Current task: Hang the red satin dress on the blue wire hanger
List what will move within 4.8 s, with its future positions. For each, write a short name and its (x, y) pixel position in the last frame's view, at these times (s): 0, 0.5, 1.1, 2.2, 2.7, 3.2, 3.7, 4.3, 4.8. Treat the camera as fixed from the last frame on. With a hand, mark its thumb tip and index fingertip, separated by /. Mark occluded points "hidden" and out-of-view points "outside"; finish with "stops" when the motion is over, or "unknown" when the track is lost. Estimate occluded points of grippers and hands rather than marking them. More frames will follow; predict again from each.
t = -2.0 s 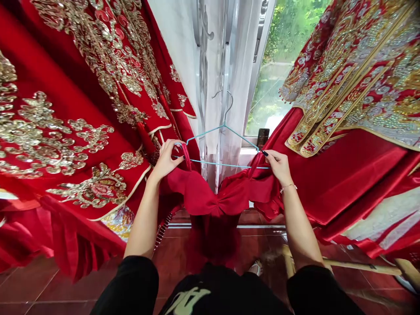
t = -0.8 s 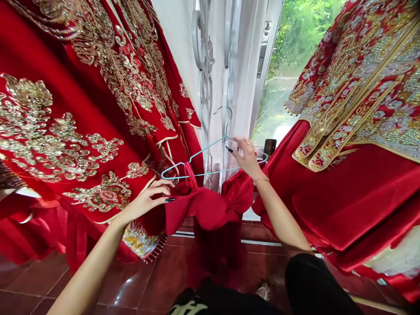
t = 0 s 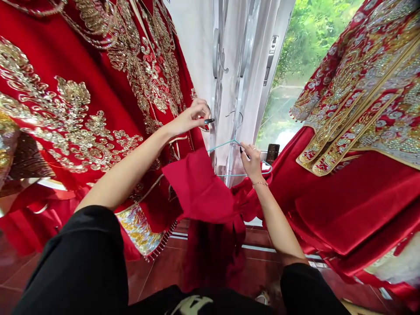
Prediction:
red satin dress: (213, 214) (219, 217) (223, 220) (220, 216) (220, 216) (220, 216) (218, 217) stops
left hand: (211, 128)/(212, 126) (211, 152)/(221, 143) (208, 150)/(222, 143) (190, 247)/(195, 233) unknown
right hand: (242, 152)/(236, 144) (263, 161)/(256, 152) (284, 174)/(287, 182) (275, 236)/(270, 245) unknown

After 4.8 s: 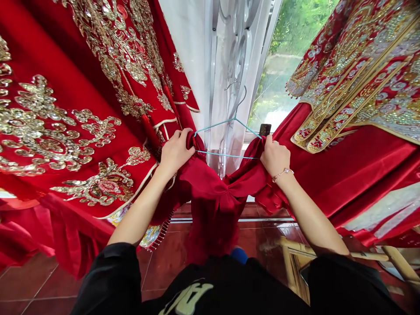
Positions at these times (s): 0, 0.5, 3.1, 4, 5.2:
red satin dress: (218, 201) (220, 200) (232, 220) (233, 225) (240, 210)
left hand: (193, 148)/(191, 132) (185, 138)/(188, 129) (207, 209)/(202, 215) (215, 205)/(214, 211) (199, 219)/(204, 207)
right hand: (270, 151)/(267, 144) (275, 147)/(270, 145) (263, 194)/(270, 191) (260, 208)/(261, 204) (282, 150)/(283, 147)

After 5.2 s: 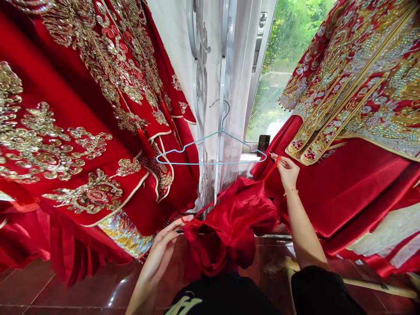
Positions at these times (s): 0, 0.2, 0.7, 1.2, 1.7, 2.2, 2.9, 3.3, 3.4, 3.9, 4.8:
red satin dress: (228, 223) (229, 222) (225, 224) (208, 233) (203, 230) (206, 229) (212, 223) stops
blue wire hanger: (219, 148) (219, 148) (219, 148) (223, 150) (225, 152) (226, 153) (219, 151) stops
left hand: (182, 230)/(190, 218) (181, 229)/(188, 216) (177, 228)/(182, 218) (159, 200)/(162, 186) (156, 167)/(167, 157) (174, 152)/(185, 150) (184, 222)/(191, 204) (180, 226)/(184, 223) (177, 220)/(183, 217) (172, 219)/(179, 214) (170, 216)/(175, 213)
right hand: (274, 162)/(275, 158) (267, 160)/(267, 156) (257, 159)/(253, 156) (259, 158)/(256, 159) (260, 157)/(258, 159) (261, 160)/(257, 160) (274, 167)/(276, 156) (256, 201)/(253, 199) (260, 199)/(257, 198) (269, 199)/(265, 202) (262, 197)/(259, 193)

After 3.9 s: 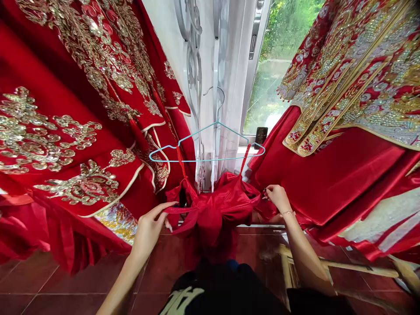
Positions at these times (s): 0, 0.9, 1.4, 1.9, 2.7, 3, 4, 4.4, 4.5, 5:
red satin dress: (211, 214) (210, 215) (208, 210) (208, 207) (205, 209) (208, 208) (205, 209) (209, 204) stops
left hand: (168, 209)/(176, 204) (166, 206)/(171, 204) (145, 163)/(144, 161) (139, 150)/(138, 148) (163, 140)/(157, 126) (179, 138)/(181, 120) (156, 150)/(165, 137) (162, 173)/(157, 178) (161, 172)/(149, 178) (170, 143)/(155, 143)
right hand: (265, 190)/(262, 193) (258, 188)/(256, 184) (263, 166)/(289, 150) (256, 157)/(276, 128) (258, 155)/(251, 154) (258, 156)/(251, 156) (259, 160)/(257, 147) (261, 167)/(258, 165) (260, 168)/(261, 170) (256, 149)/(249, 145)

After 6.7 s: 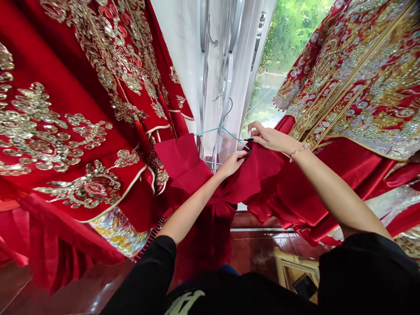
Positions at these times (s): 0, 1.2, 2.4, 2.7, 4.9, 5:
red satin dress: (213, 203) (211, 201) (213, 201) (206, 202) (214, 256) (212, 258)
left hand: (246, 161)/(252, 159) (187, 235)/(190, 244) (180, 155)/(182, 133) (176, 154)/(181, 138) (184, 281)/(191, 279) (181, 282)/(188, 280)
right hand: (248, 138)/(243, 132) (246, 213)/(243, 202) (249, 158)/(253, 145) (254, 158)/(252, 150) (242, 269)/(235, 267) (241, 268)/(236, 268)

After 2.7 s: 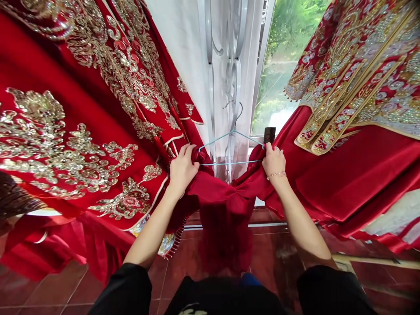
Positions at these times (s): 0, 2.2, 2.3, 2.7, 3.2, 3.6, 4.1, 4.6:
red satin dress: (226, 203) (238, 252) (236, 253) (236, 253) (236, 251) (231, 235) (229, 243) (231, 241)
left hand: (194, 161)/(196, 145) (212, 274)/(219, 273) (211, 275)/(216, 273) (225, 273)/(222, 267) (213, 247)/(210, 247) (189, 224)/(194, 226) (193, 248)/(195, 249) (203, 251)/(207, 252)
right hand: (271, 155)/(267, 147) (267, 263)/(260, 262) (266, 263)/(260, 263) (264, 267)/(260, 265) unknown

